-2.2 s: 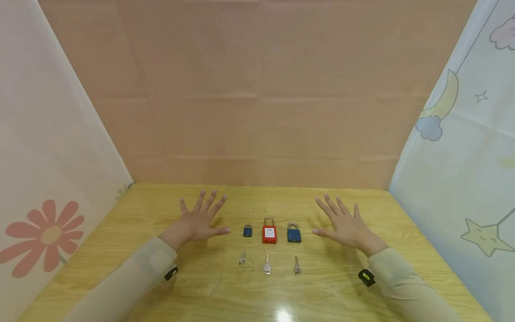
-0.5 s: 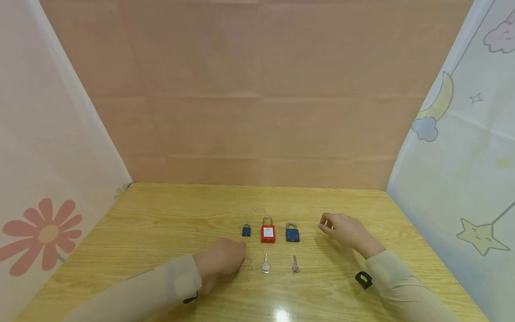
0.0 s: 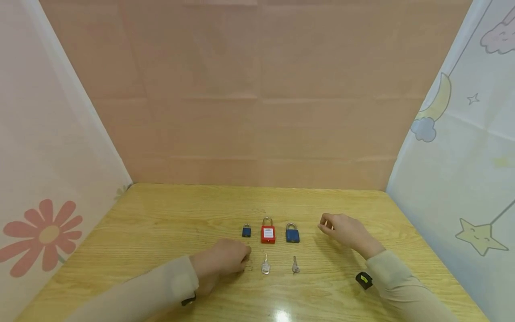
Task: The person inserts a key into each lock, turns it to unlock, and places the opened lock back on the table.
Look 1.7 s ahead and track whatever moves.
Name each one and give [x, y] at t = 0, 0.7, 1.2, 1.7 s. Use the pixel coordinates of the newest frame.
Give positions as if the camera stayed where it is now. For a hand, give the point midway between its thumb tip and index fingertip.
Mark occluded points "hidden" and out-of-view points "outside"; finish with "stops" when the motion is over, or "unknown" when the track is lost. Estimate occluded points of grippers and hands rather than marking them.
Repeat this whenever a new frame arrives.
small silver keys on a ring: hidden [240, 243] [240, 222] [236, 212]
left hand: [246, 268] [244, 244] [246, 227] [238, 220]

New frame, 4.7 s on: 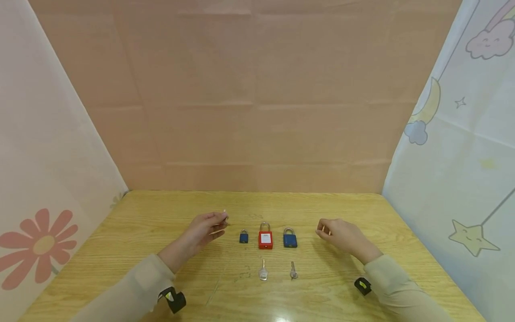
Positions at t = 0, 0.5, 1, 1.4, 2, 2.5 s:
small blue padlock: [244, 237] [244, 237] [244, 237] [242, 236] [239, 234] [250, 212]
right hand: [323, 237] [299, 232] [245, 231] [242, 237] [243, 243] [249, 213]

